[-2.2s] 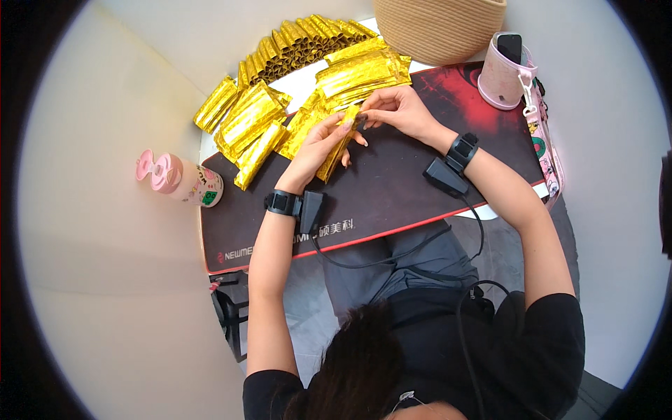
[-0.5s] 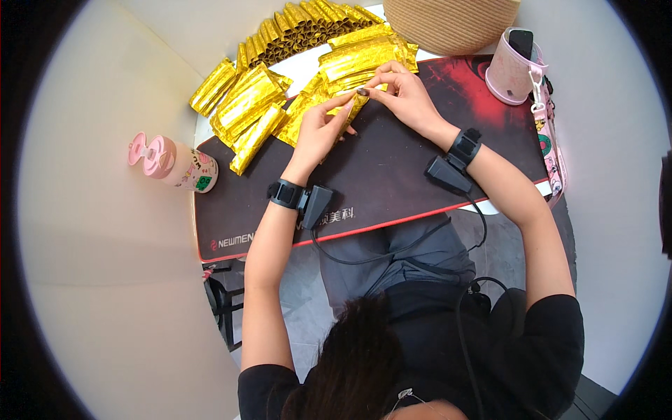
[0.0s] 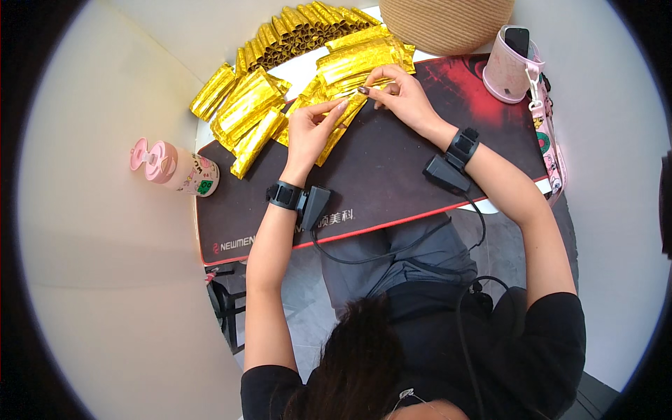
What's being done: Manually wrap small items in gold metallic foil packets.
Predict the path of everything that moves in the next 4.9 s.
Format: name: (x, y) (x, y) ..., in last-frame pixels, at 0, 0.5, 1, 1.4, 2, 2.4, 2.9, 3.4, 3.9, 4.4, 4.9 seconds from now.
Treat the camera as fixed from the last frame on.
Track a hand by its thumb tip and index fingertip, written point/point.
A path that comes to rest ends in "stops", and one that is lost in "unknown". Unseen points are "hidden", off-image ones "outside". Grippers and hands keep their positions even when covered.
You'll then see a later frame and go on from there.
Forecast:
gold foil paper tube: (341, 127) (334, 83) (320, 111) (351, 131) (348, 140) (347, 148) (344, 147) (344, 129) stops
left hand: (344, 108)/(344, 103) (323, 96)/(299, 78) (306, 89)/(324, 89) (352, 108)/(369, 121) (358, 118)/(367, 133) (365, 136)/(368, 153) (361, 137)/(365, 152) (364, 127)/(366, 130) (359, 128)/(351, 110) (352, 126)/(351, 121) (343, 115)/(348, 141)
right hand: (366, 90)/(368, 89) (378, 77)/(372, 73) (365, 98)/(357, 89) (366, 103)/(353, 84) (371, 103)/(364, 94) (385, 120)/(367, 119) (379, 124)/(362, 119) (373, 103)/(361, 100) (372, 99)/(360, 96) (374, 97)/(359, 96) (374, 104)/(360, 99)

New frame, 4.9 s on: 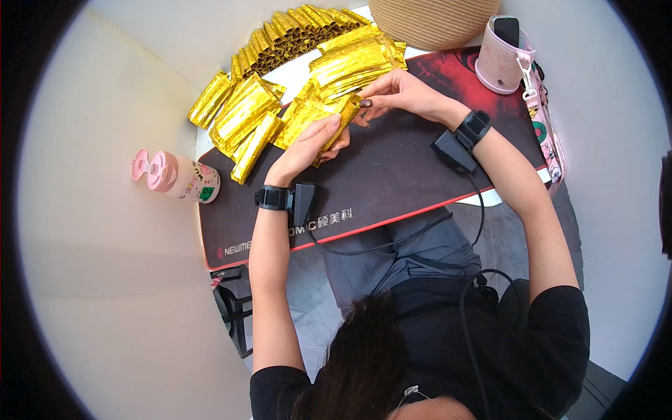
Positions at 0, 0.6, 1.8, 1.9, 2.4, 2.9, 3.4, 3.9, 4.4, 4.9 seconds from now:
gold foil paper tube: (336, 128) (337, 134) (324, 155) (326, 156) (326, 152) (330, 149) (260, 40) (250, 34) (259, 48) (259, 48)
left hand: (338, 116)/(344, 141) (345, 125)/(357, 138) (343, 138)/(352, 159) (345, 140)/(354, 161) (337, 134)/(354, 150) (339, 132)/(357, 140) (272, 95)/(302, 90) (293, 91)/(323, 92) (307, 88)/(327, 89) (307, 91)/(325, 91)
right hand: (368, 102)/(354, 99) (369, 115)/(362, 113) (367, 131)/(357, 128) (370, 135)/(358, 130) (361, 127)/(354, 123) (362, 123)/(357, 118) (376, 35)/(374, 31) (326, 8)/(326, 4) (331, 42)/outside (355, 73)/(347, 64)

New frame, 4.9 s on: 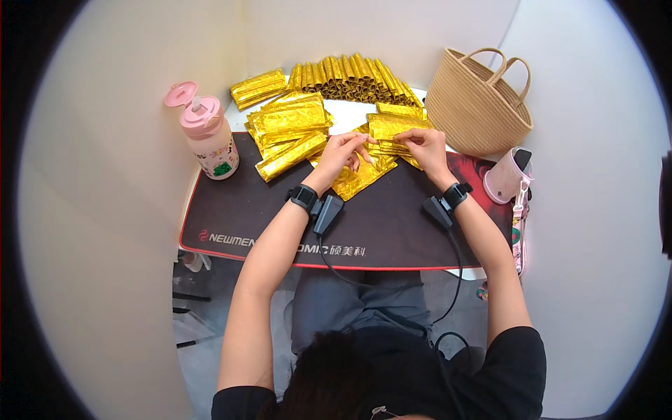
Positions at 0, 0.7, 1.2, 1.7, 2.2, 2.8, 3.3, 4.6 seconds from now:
gold foil paper sheet: (397, 127) (390, 128) (391, 123) (387, 134) (362, 138) (356, 139) stops
left hand: (364, 135)/(375, 144) (364, 138)/(374, 146) (365, 135)/(366, 130) (371, 143)/(367, 131) (345, 125)/(337, 137) (341, 123)/(338, 130) (345, 121)/(334, 137) (342, 123)/(339, 131)
right hand: (400, 142)/(397, 131) (394, 140)/(393, 120) (404, 133)/(405, 124) (396, 148)/(399, 129) (411, 149)/(416, 131) (406, 151)/(417, 125) (403, 160)/(408, 136) (457, 132)/(432, 139)

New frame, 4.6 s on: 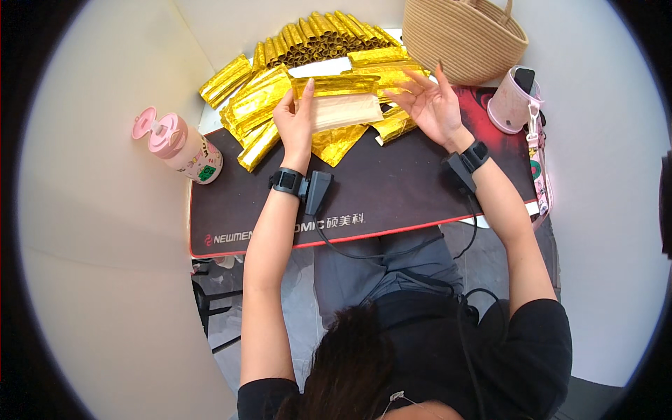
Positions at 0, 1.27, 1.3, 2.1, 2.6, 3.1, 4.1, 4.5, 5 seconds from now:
gold foil paper sheet: (338, 101) (339, 102) (340, 102) (363, 113) (350, 102) (360, 107) (378, 121) (376, 146) (367, 145)
left hand: (311, 87)/(312, 96) (311, 85)/(303, 109) (313, 84)/(304, 108) (341, 97)/(342, 97) (326, 92)/(326, 92) (343, 103)/(335, 89) (368, 137)/(364, 117) (364, 113)/(361, 106) (353, 107)/(354, 102)
right hand: (441, 63)/(413, 77) (423, 69)/(420, 103) (424, 70)/(426, 106) (393, 93)/(388, 76) (389, 118)/(376, 109) (389, 119)/(380, 109) (393, 90)/(393, 80) (383, 105)/(374, 98) (385, 102)/(376, 98)

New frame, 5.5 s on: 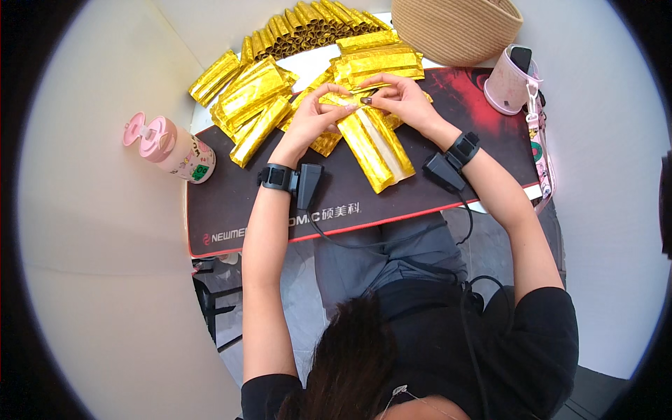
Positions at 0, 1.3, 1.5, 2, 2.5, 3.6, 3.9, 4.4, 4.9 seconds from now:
gold foil paper sheet: (375, 146) (353, 81) (352, 84) (362, 89) (359, 93) (355, 94) (354, 95) stops
left hand: (351, 106)/(350, 99) (321, 87)/(319, 74) (318, 87)/(316, 75) (324, 93)/(325, 82) (326, 97)/(325, 89) (321, 99)/(323, 94) (326, 99)/(328, 93) (332, 107)/(332, 95) (333, 104)/(335, 92)
right hand: (370, 102)/(359, 86) (385, 79)/(384, 62) (383, 86)/(379, 64) (396, 77)/(385, 70) (390, 79)/(381, 72) (385, 86)/(375, 79) (384, 85)/(375, 77) (382, 88)/(373, 82) (385, 92)/(376, 82)

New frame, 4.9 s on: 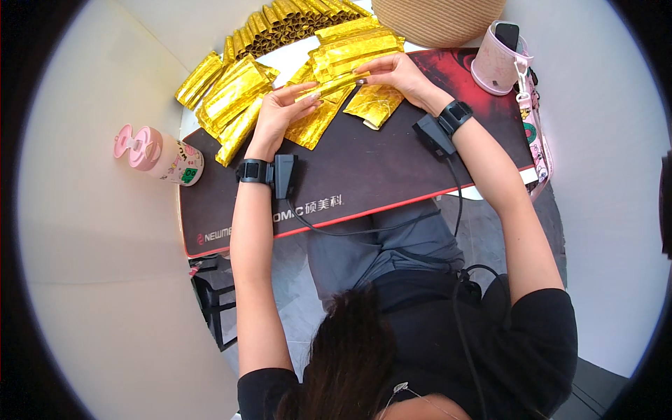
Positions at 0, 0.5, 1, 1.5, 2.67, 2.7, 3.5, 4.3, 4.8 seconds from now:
gold foil paper sheet: (330, 87) (330, 94) (328, 105) (325, 108) (329, 99) (329, 99) (299, 84) (331, 125) (324, 131)
left hand: (313, 96)/(314, 84) (331, 101)/(327, 84) (328, 90)/(343, 94) (323, 86)/(339, 91) (328, 89)/(329, 80) (328, 90)/(329, 80) (279, 71)/(289, 61) (332, 86)/(348, 112) (341, 98)/(350, 119)
right hand: (366, 80)/(356, 70) (357, 87)/(348, 76) (355, 78)/(357, 65) (354, 74)/(346, 71) (356, 72)/(356, 72) (356, 72)/(356, 72) (344, 89)/(338, 82) (345, 92)/(334, 79) (352, 97)/(341, 91)

